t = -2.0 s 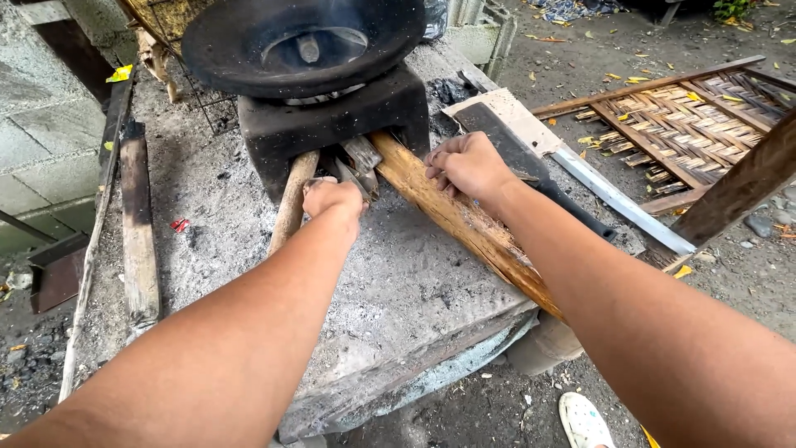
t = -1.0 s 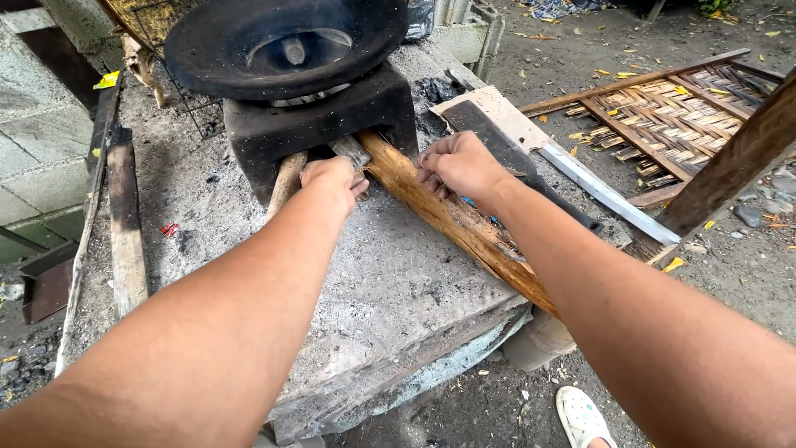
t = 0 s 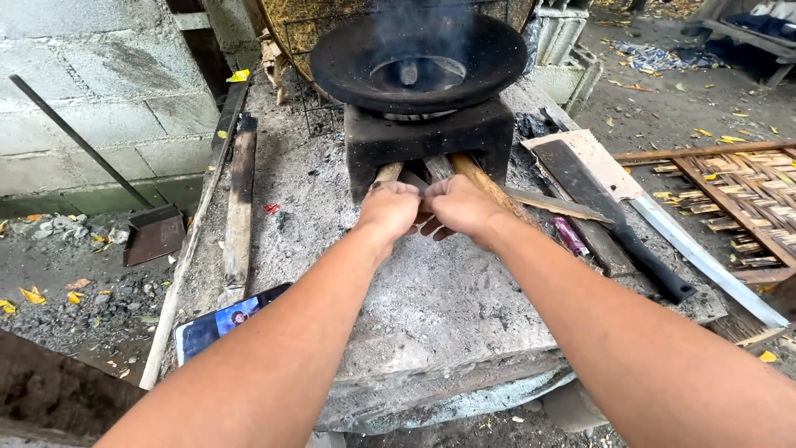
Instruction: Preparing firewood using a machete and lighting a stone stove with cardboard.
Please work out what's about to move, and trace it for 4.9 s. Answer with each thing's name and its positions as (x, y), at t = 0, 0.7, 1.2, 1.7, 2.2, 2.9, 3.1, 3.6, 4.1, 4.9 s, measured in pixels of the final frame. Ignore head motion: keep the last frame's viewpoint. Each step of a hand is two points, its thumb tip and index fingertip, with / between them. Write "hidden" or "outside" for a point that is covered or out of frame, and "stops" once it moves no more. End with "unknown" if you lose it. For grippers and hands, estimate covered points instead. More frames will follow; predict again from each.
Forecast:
flat thin wood strip: (555, 204) (555, 204) (555, 204) (555, 204) (555, 204) (543, 205) (538, 204) (542, 203) (540, 177) (512, 151)
left hand: (413, 197)/(420, 196) (433, 147)/(432, 147) (455, 59)/(506, 111) (482, 247)/(473, 236) (445, 260)/(432, 224) (482, 229)/(470, 199) (490, 229)/(480, 203) (481, 224)/(472, 199) (482, 219)/(470, 197) (526, 162)/(539, 183)
right hand: (424, 203)/(415, 214) (515, 99)/(440, 128) (511, 127)/(487, 131) (493, 243)/(482, 250) (501, 233)/(493, 237) (542, 206)/(537, 203) (544, 204)/(540, 200) (569, 217)/(555, 200) (559, 200)/(549, 209) (534, 172)/(518, 207)

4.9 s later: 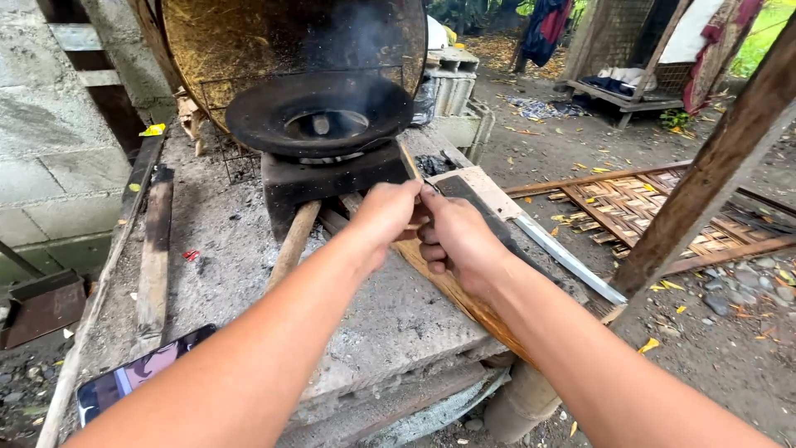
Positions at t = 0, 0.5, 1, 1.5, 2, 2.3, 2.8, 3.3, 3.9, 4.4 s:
flat thin wood strip: (415, 180) (416, 191) (434, 233) (419, 229) (423, 238) (430, 224) (446, 236) (389, 246) (436, 230) (446, 218)
left hand: (422, 187)/(436, 203) (425, 181)/(429, 201) (416, 190)/(430, 209) (406, 202)/(425, 216) (350, 182)/(369, 192) (374, 181)/(395, 195) (386, 254)/(370, 229) (398, 255)/(398, 268) (422, 246)/(422, 243) (441, 233)/(429, 222)
right hand: (426, 193)/(417, 222) (432, 190)/(420, 224) (436, 232)/(445, 251) (428, 228)/(434, 249) (434, 257)/(438, 274) (437, 242)/(435, 259) (462, 247)/(451, 245) (413, 275)/(399, 271) (534, 250)/(528, 246) (528, 218)/(528, 216)

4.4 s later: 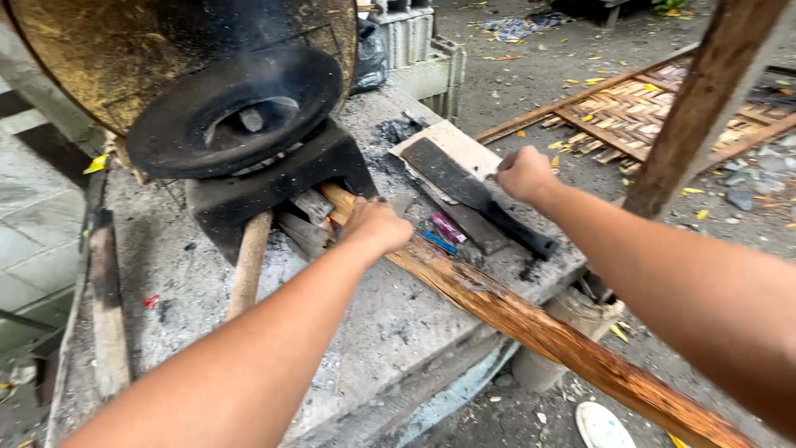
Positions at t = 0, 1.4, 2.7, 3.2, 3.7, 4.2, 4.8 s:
flat thin wood strip: (397, 208) (386, 232) (351, 246) (353, 247) (349, 255) (351, 257) (362, 257)
piece of brown cardboard: (450, 149) (460, 81) (421, 150) (399, 165) (417, 119) (403, 152) (401, 177)
left hand: (398, 223)/(385, 212) (396, 192)/(385, 172) (353, 132)/(388, 150) (386, 120)/(393, 138) (430, 117)/(423, 105) (399, 89)/(408, 112) (409, 102)/(402, 123)
right hand: (497, 177)/(498, 174) (510, 56)/(512, 67) (470, 144)/(450, 145) (364, 185)/(377, 132) (381, 163)/(412, 62) (396, 126)/(405, 55) (410, 129)/(421, 139)

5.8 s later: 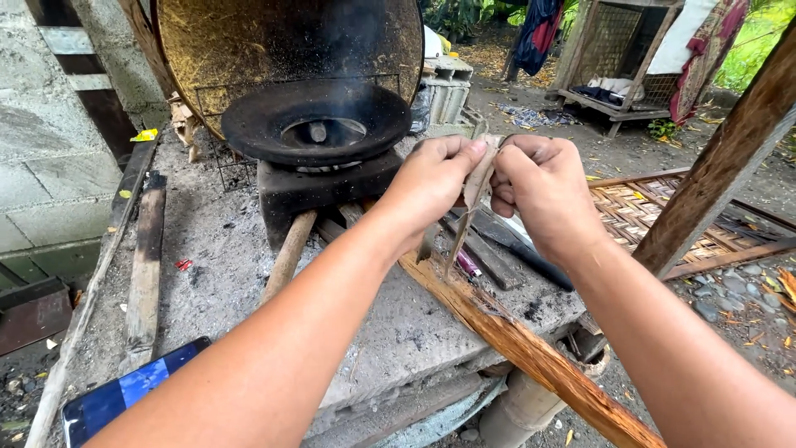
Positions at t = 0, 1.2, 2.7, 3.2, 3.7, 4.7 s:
piece of brown cardboard: (474, 193) (442, 196) (447, 206) (451, 177) (453, 179) (425, 172)
left hand: (482, 141)/(490, 167) (451, 160)/(461, 175) (442, 142)/(458, 159) (449, 124)/(474, 137) (445, 130)/(464, 142) (405, 120)/(446, 131)
right hand: (497, 155)/(505, 180) (465, 137)/(458, 153) (459, 154)/(467, 181) (463, 122)/(446, 159) (469, 121)/(457, 158) (432, 118)/(421, 152)

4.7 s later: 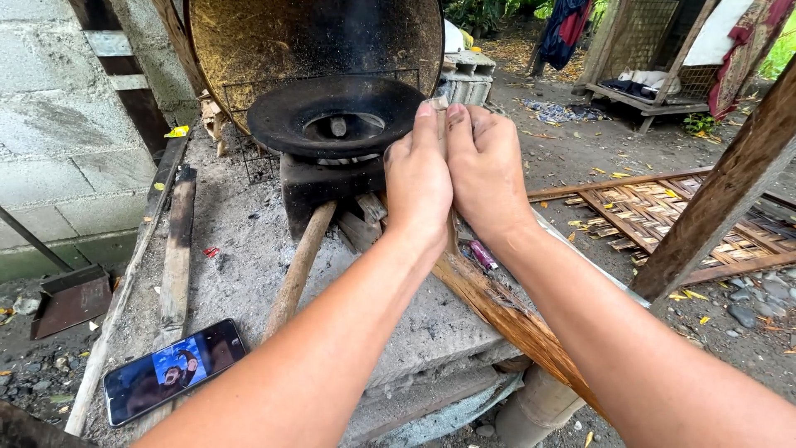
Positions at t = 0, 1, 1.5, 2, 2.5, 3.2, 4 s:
piece of brown cardboard: (443, 162) (437, 163) (432, 164) (420, 159) (419, 163) (421, 162) (427, 155)
left hand: (424, 110)/(464, 122) (426, 100)/(456, 112) (405, 102)/(446, 128) (391, 96)/(421, 118) (379, 121)/(420, 122) (416, 108)/(435, 129) (419, 110)/(406, 114)
right hand: (450, 108)/(439, 141) (447, 95)/(436, 116) (449, 87)/(433, 137) (416, 101)/(419, 135) (430, 115)/(424, 154) (431, 99)/(423, 139) (438, 108)/(432, 147)

